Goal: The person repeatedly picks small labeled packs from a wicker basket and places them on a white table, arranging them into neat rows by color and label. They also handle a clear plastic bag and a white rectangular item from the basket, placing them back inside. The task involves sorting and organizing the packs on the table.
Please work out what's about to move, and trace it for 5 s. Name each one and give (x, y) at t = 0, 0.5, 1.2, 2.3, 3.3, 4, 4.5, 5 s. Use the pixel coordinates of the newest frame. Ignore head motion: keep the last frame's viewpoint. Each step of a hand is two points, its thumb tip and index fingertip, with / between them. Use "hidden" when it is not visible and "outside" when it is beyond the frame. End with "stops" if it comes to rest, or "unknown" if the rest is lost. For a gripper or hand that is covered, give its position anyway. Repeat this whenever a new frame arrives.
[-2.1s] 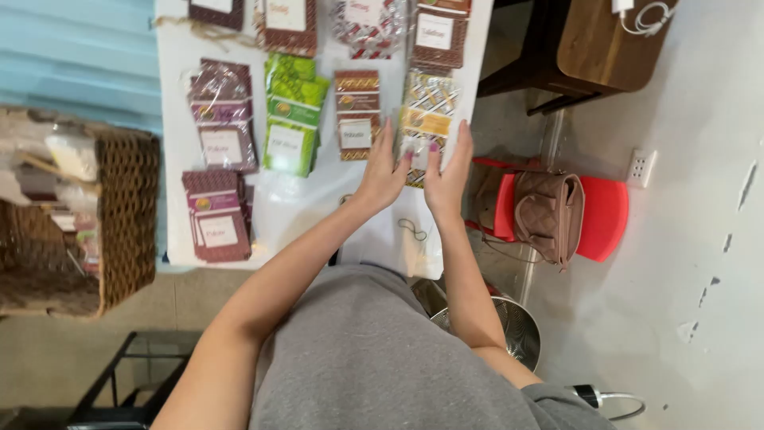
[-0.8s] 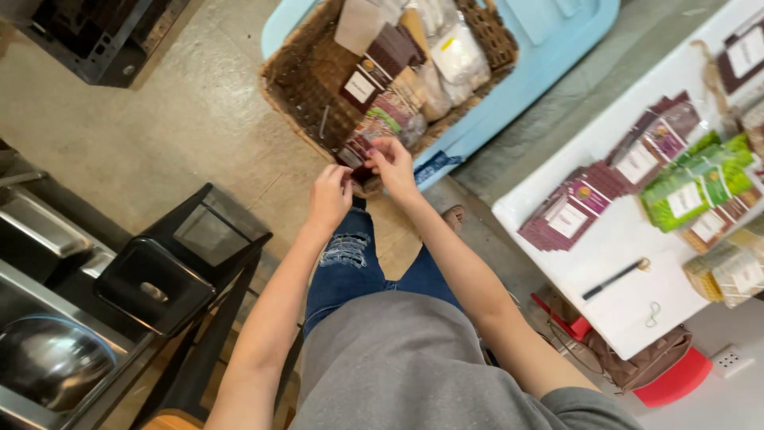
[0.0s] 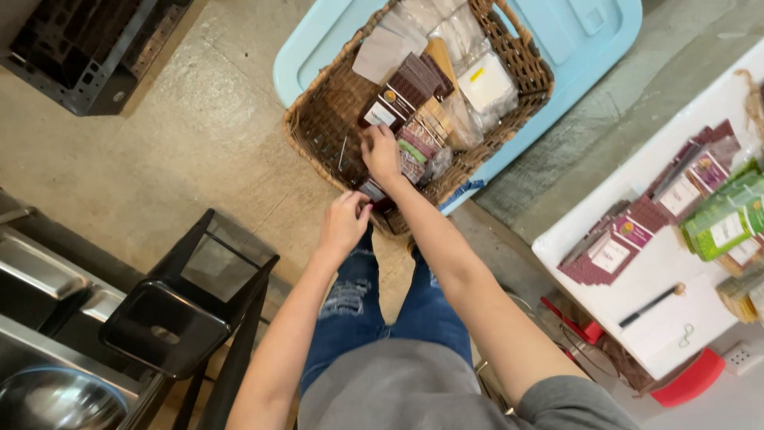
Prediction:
brown rubber band: hidden (362, 101) (378, 138) (639, 276) (647, 264) stops
stack of dark brown Matahom labels: (400, 96) (400, 96) (400, 96) (400, 96) (399, 93) (376, 110) (405, 133) (532, 241)
left hand: (370, 207)/(369, 201) (350, 181)/(353, 177) (373, 135)/(376, 135) (644, 297)/(654, 290) (379, 117)/(374, 85) (383, 123)/(386, 105) (432, 130)/(424, 100) (559, 253)/(569, 203)
right hand: (361, 140)/(363, 134) (355, 114)/(355, 108) (390, 132)/(388, 131) (678, 290)/(676, 289) (420, 118)/(431, 97) (384, 118)/(377, 94) (407, 134)/(440, 108) (556, 248)/(572, 226)

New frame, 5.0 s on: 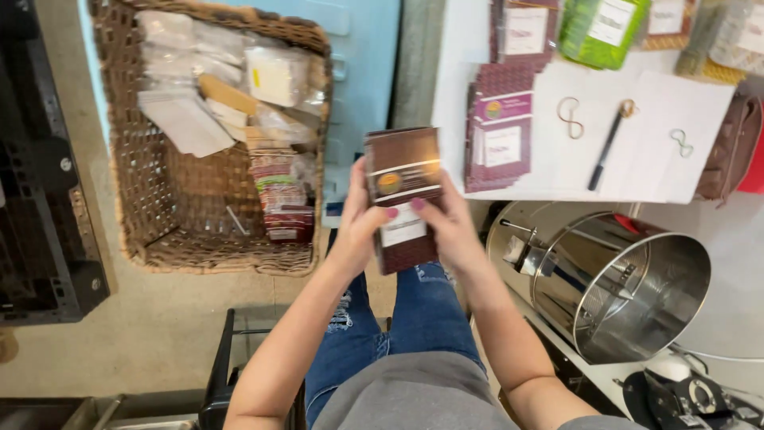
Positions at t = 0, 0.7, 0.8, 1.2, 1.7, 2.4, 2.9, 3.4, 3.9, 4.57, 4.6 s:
stack of dark brown Matahom labels: (406, 198) (590, 147) (591, 148) (606, 147) (669, 182) (707, 150) (689, 95) (669, 68) outside outside outside
left hand: (398, 216)/(380, 154) (541, 160)/(552, 135) (568, 154)/(577, 125) (607, 144)/(609, 151) (717, 150)/(712, 158) (589, 112)/(589, 125) (595, 121)/(581, 134) (599, 23)/(603, 47) (497, 1)/(504, 27) outside outside
right hand: (405, 205)/(414, 166) (617, 149)/(606, 129) (618, 148)/(604, 127) (635, 147)/(623, 127) (651, 182)/(638, 160) (736, 135)/(707, 133) (724, 64)/(690, 61) (716, 44)/(684, 41) outside outside outside

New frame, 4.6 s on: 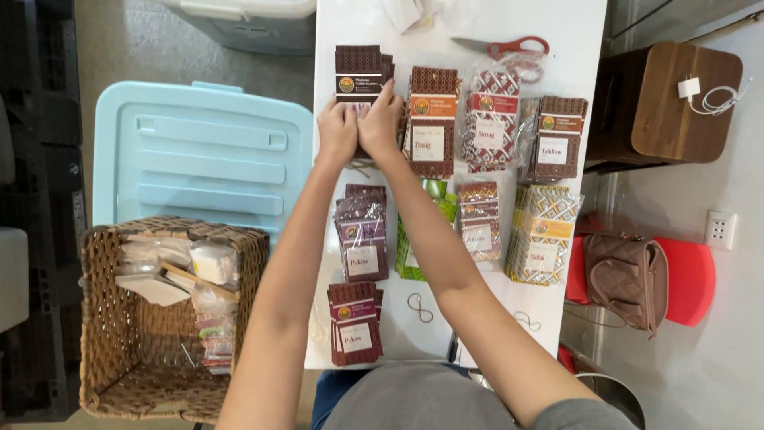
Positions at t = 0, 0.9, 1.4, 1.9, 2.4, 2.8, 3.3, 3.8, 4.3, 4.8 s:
left hand: (350, 105)/(352, 120) (426, 73)/(419, 78) (403, 134)/(404, 129) (379, 177)/(377, 170) (323, 298)/(312, 289) (266, 370)/(254, 362) (210, 362)/(203, 343) (208, 357)/(202, 318) (210, 358)/(200, 320) (193, 325)/(192, 297)
right hand: (364, 104)/(395, 77) (429, 80)/(421, 69) unknown

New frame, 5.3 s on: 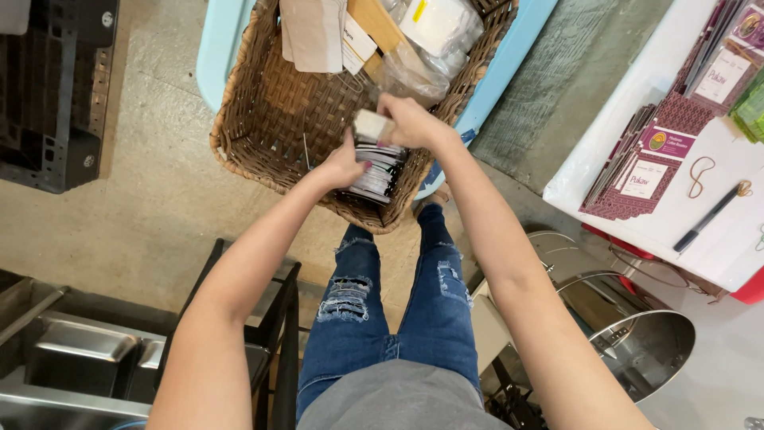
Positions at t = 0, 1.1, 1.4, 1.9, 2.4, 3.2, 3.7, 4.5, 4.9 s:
bunch of green YSK Blend labels: (376, 149) (366, 148) (360, 154) (377, 125) (435, 105) (624, 300) outside (755, 259) outside
thick mixed label stack with red Pukaw top: (372, 179) (365, 191) (363, 196) (364, 185) (373, 178) (468, 188) (744, 269) (726, 222) (730, 222)
thin bunch of red Pukaw labels: hidden (371, 126) (376, 119) (385, 107) (450, 75) (654, 275) outside outside outside
crumpled clear plastic bag: hidden hidden (390, 94) (385, 67) (375, 121) (375, 121) (375, 121) (375, 121) hidden
left hand: (374, 165)/(353, 131) (370, 174)/(334, 132) (368, 183)/(333, 136) (365, 176)/(348, 143) (353, 200)/(371, 156) (445, 201)/(452, 147) (724, 273)/(733, 216) (720, 233)/(718, 171) (717, 217)/(738, 156)
right hand: (380, 147)/(380, 117) (370, 164)/(378, 80) (367, 166)/(362, 105) (380, 130)/(393, 82) (442, 121)/(481, 78) (631, 316)/(657, 243) outside outside/(742, 206) outside

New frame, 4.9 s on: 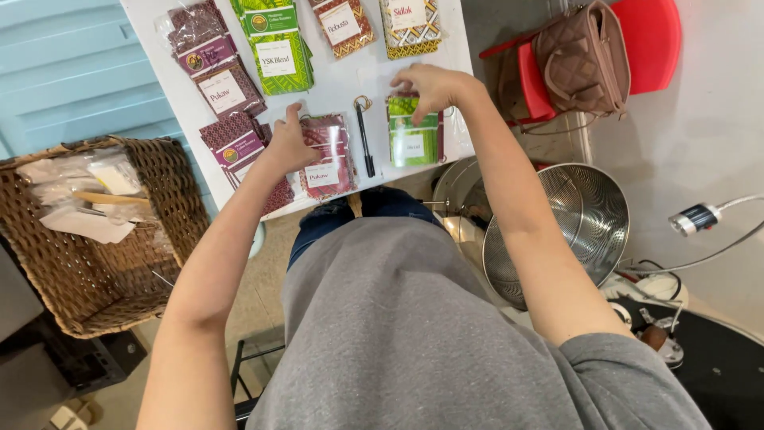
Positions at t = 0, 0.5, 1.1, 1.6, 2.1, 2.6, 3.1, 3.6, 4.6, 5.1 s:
bunch of green YSK Blend labels: (413, 130) (415, 125) (405, 126) (398, 128) (341, 98) (264, 40) stops
thin bunch of red Pukaw labels: (439, 134) (440, 107) (440, 107) (440, 107) (440, 107) (440, 107) (424, 110) (411, 116) (411, 122) (393, 114)
left hand: (320, 157)/(300, 107) (392, 128)/(382, 115) (397, 127)/(391, 121) (397, 129)/(393, 118) (334, 105)/(332, 91) (258, 41)/(234, 26) (414, 114)/(402, 112) (393, 129)/(385, 108) (391, 129)/(392, 110) (380, 125)/(382, 105)
right hand: (415, 127)/(395, 87) (426, 132)/(445, 113) (418, 148)/(431, 121) (419, 147)/(425, 122) (423, 143)/(431, 118) (424, 141)/(436, 118) (418, 140)/(441, 114) (431, 146)/(431, 125) (436, 136)/(437, 137) (439, 134)/(443, 141)

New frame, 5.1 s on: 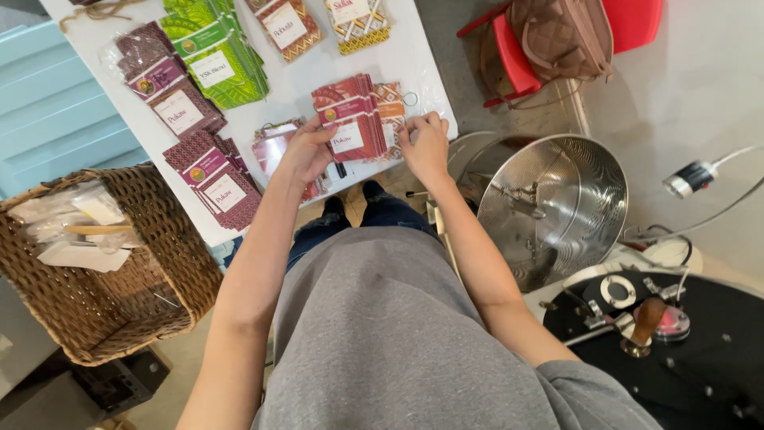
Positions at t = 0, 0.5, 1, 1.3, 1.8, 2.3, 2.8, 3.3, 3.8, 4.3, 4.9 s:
thin bunch of red Pukaw labels: (349, 118) (342, 144) (294, 171) (282, 181) (208, 193) (219, 187) stops
bunch of orange patterned Dasig labels: (389, 113) (389, 113) (389, 113) (389, 113) (389, 113) (389, 113) (389, 109) (400, 106) (391, 112) (380, 92) (349, 92)
yellowish rubber band: hidden hidden hidden hidden hidden hidden hidden hidden (412, 98) (405, 153) (395, 146)
left hand: (341, 129)/(341, 110) (338, 150)/(341, 130) (297, 159)/(311, 134) (280, 176)/(279, 160) (209, 209)/(186, 194) (218, 199)/(197, 187) (247, 178)/(230, 150) (401, 155)/(383, 126) (383, 133)/(353, 119) (406, 132)/(367, 88) (378, 130)/(347, 94)
right hand: (403, 131)/(409, 137) (361, 140)/(355, 133) (287, 200)/(297, 144) (281, 198)/(280, 169) (224, 198)/(211, 168) (245, 205)/(230, 179) (378, 140)/(392, 116) (400, 117)/(409, 109) (398, 126)/(401, 114) (404, 156)/(400, 157) (414, 149)/(417, 150)

